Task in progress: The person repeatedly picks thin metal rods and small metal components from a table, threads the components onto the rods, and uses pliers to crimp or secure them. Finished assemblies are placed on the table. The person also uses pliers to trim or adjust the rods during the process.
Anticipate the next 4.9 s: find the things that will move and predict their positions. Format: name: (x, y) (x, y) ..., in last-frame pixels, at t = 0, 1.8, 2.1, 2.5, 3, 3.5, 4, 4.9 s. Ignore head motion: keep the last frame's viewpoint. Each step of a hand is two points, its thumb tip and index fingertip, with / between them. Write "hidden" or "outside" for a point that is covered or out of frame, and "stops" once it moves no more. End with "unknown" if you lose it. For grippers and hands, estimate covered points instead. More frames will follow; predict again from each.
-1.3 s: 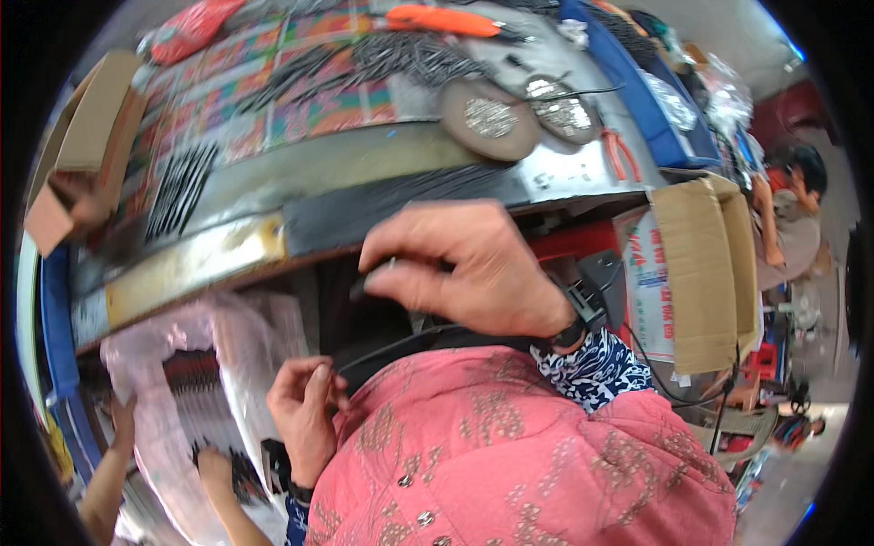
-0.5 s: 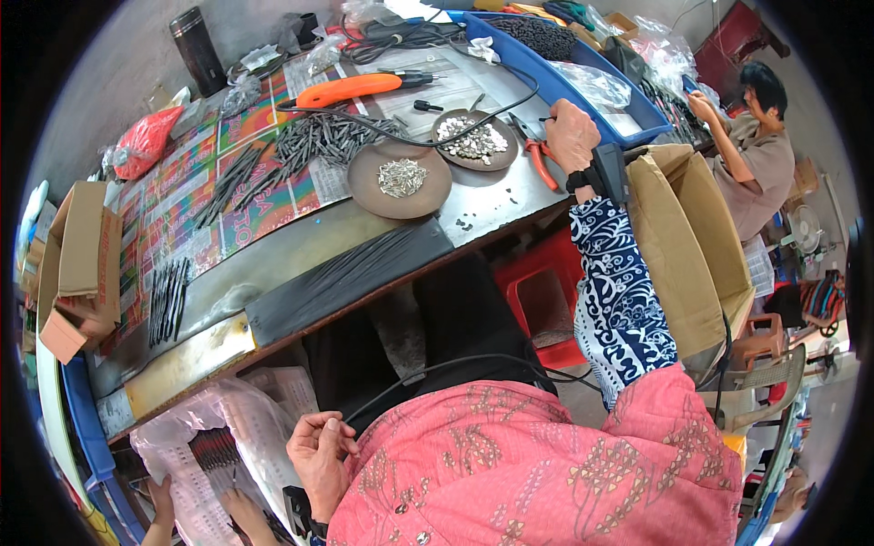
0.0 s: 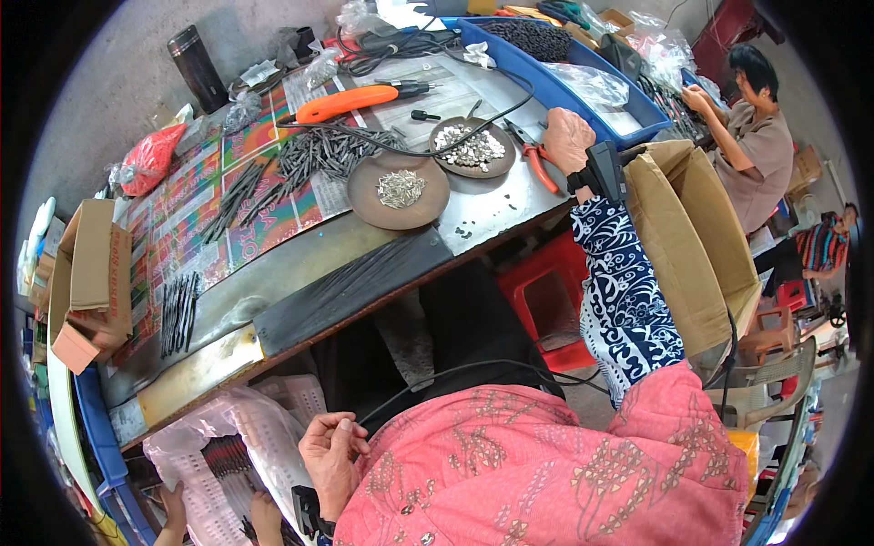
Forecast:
orange electric rotary tool: (350, 101) (340, 104) (333, 100) (333, 98) (343, 103) outside outside (300, 7)
left hand: (346, 420)/(349, 418) (347, 413)/(351, 410) (347, 413)/(353, 410) (350, 412)/(355, 410) (347, 409)/(352, 408) (353, 405)/(358, 401) (356, 394)/(355, 392) (354, 387)/(355, 385)
right hand: (554, 128)/(553, 128) (356, 111)/(361, 103) (348, 144)/(363, 138) (367, 118)/(369, 90) (376, 99)/(367, 90) (341, 3)/outside outside (297, 8)/outside

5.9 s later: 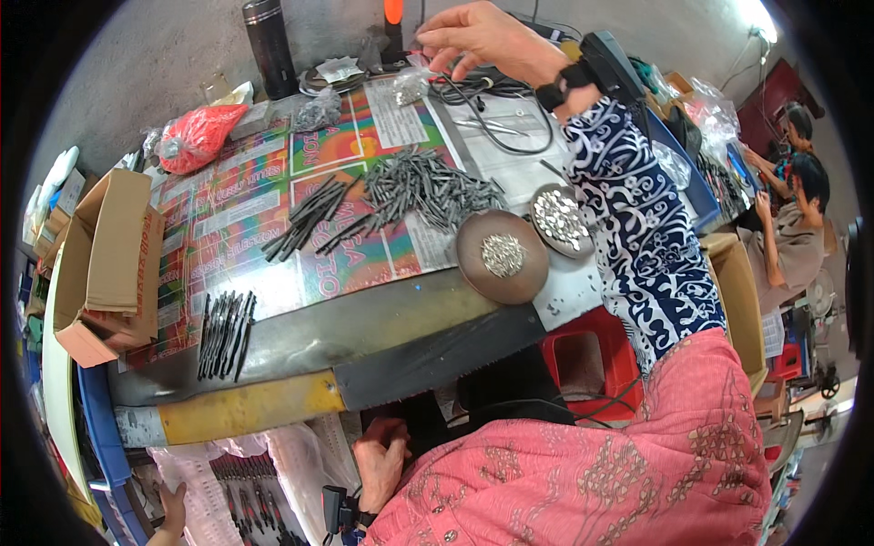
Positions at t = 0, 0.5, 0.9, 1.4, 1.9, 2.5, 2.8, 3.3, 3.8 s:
thin dark metal rod: (553, 169) (553, 169) (551, 169) (554, 155) (496, 246) (528, 261) (575, 167) (571, 176) (571, 176)
small black tool piece: (633, 217) (633, 217) (633, 217) (633, 217) (633, 217) (633, 217) (622, 198) (605, 174) (590, 155)
left hand: (401, 430)/(402, 425) (418, 432)/(417, 429) (424, 430)/(421, 426) (426, 433)/(424, 429) (446, 380)/(445, 362) (435, 350)/(431, 329) (412, 340)/(414, 323) (398, 327)/(402, 313) (405, 332)/(409, 320)
right hand: (428, 38)/(422, 45) (530, 130)/(532, 129) (560, 169)/(564, 165) (563, 163)/(565, 160) (516, 263)/(516, 248) (531, 262)/(534, 250) (584, 175)/(581, 167) (616, 186)/(617, 188) (600, 155)/(599, 155)

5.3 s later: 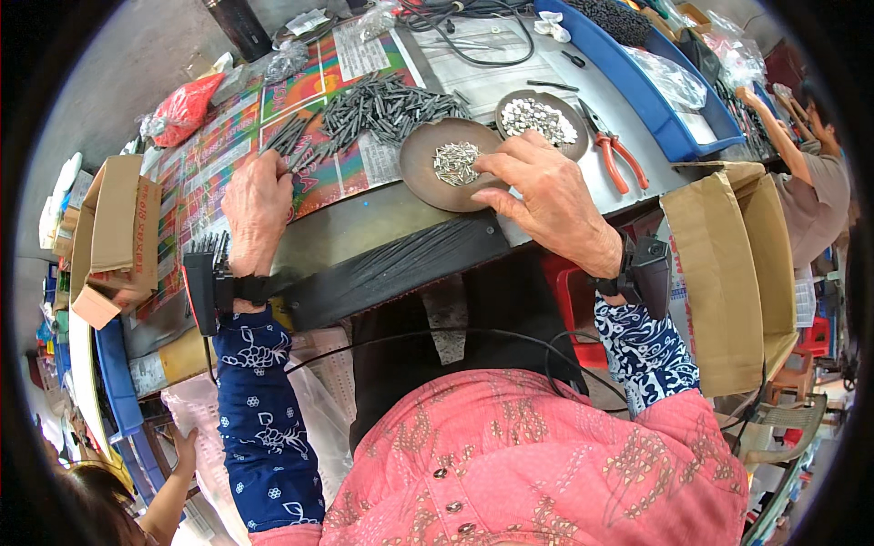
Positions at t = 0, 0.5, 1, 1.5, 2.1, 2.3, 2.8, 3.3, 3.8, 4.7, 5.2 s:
thin dark metal rod: (292, 164) (285, 178) (311, 278) (341, 262) (386, 309) (383, 311) (376, 330) (376, 334) (370, 314) stops
small silver pin: hidden hidden hidden (464, 195) (420, 248) (410, 260) (373, 308) (370, 311) (369, 313) hidden hidden
left hand: (283, 172)/(275, 169) (277, 199)/(273, 196) (314, 274)/(312, 267) (353, 268)/(345, 258) (390, 297)/(384, 294) (386, 298)/(382, 300) (374, 311)/(377, 309) (382, 323)/(376, 319) (376, 321)/(364, 316) (376, 318)/(380, 306) (373, 312)/(378, 316)
right hand: (484, 197)/(486, 166) (475, 219)/(483, 183) (478, 212)/(483, 195) (473, 201)/(477, 192) (410, 294)/(410, 284) (405, 305)/(408, 294) (395, 307)/(397, 299) (384, 308)/(392, 298) (378, 312)/(384, 302) (379, 311)/(379, 305) (473, 221)/(475, 208)

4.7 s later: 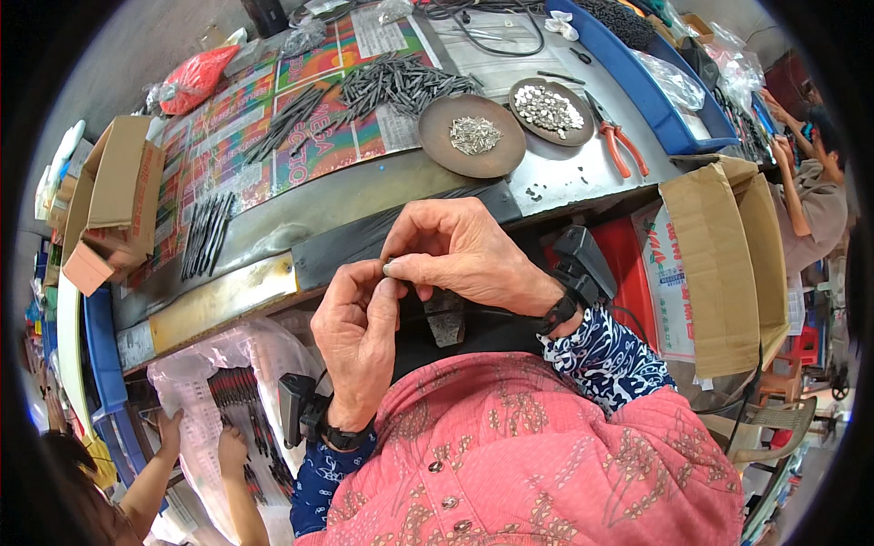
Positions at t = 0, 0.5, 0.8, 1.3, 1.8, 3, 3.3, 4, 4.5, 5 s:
thin dark metal rod: (386, 272) (387, 268) (392, 266) (397, 269) (389, 276) (390, 292) (381, 288) (383, 282) (368, 274) (365, 276)
small silver cap: hidden hidden hidden hidden (428, 248) (394, 292) (388, 288) (387, 285) (379, 281) (372, 277)
left hand: (388, 277)/(392, 266) (385, 270)/(389, 276) (391, 270)/(394, 275) (397, 281)/(389, 264) (385, 286)/(385, 266) (379, 305)/(381, 288) (376, 305)/(378, 288) (368, 299)/(373, 291) (359, 294)/(365, 275) (361, 290)/(357, 274)
right hand: (393, 267)/(393, 263) (489, 187)/(491, 176) (562, 143)/(568, 132) (561, 141)/(564, 136) (440, 250)/(436, 240) (399, 289)/(408, 256) (400, 289)/(412, 259) (403, 282)/(401, 262) (403, 282)/(380, 267) (386, 279)/(374, 264)

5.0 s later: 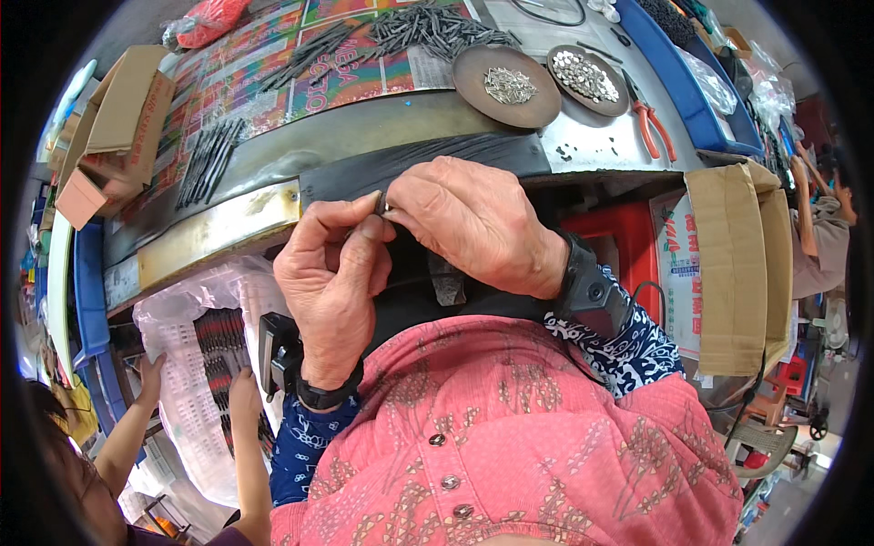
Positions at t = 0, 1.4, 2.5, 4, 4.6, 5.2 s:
thin dark metal rod: (380, 206) (378, 210) (369, 203) (378, 206) (385, 229) (387, 233)
left hand: (373, 222)/(371, 203) (374, 227)/(374, 205) (359, 213)/(364, 200) (374, 217)/(368, 208) (375, 237)/(369, 236) (378, 242)/(372, 246)
right hand: (403, 213)/(394, 190) (371, 204)/(383, 140) (524, 38)/(526, 39) (402, 212)/(394, 199) (398, 180)/(398, 180) (390, 191)/(398, 197)

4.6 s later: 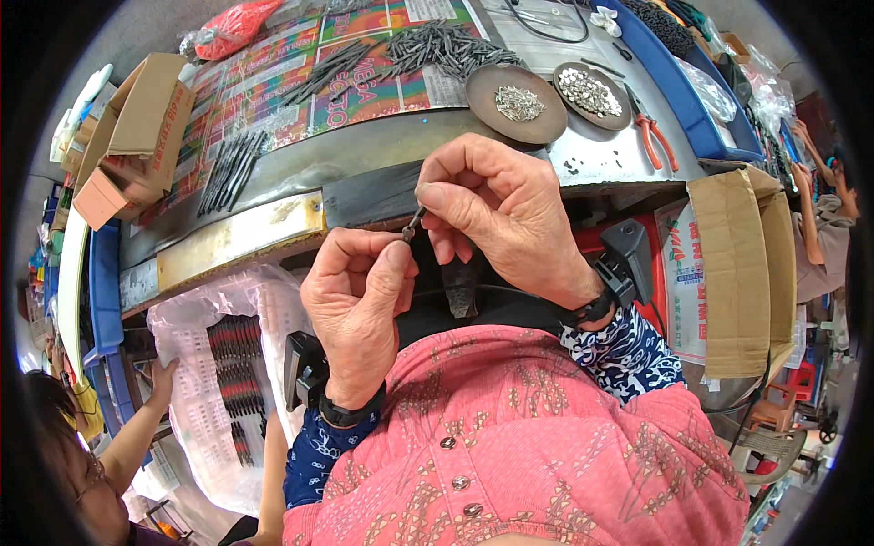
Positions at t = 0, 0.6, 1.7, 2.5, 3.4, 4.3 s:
red-handled pliers: (646, 126) (646, 126) (646, 126) (659, 124) (594, 63) (663, 126)
thin dark metal rod: (407, 238) (408, 241) (400, 211) (378, 145) (417, 157) (407, 168)
short dark metal piece: (417, 217) (414, 225) (402, 189) (374, 128) (420, 146) (412, 151)
left hand: (398, 244)/(391, 243) (400, 249)/(394, 253) (389, 229)/(383, 219) (384, 166)/(381, 150) (417, 173)/(410, 166) (400, 196)/(397, 177)
right hand: (421, 191)/(420, 191) (413, 201)/(420, 207) (481, 161)/(488, 158) (654, 122)/(671, 117) (540, 125)/(547, 92) (656, 128)/(667, 139)

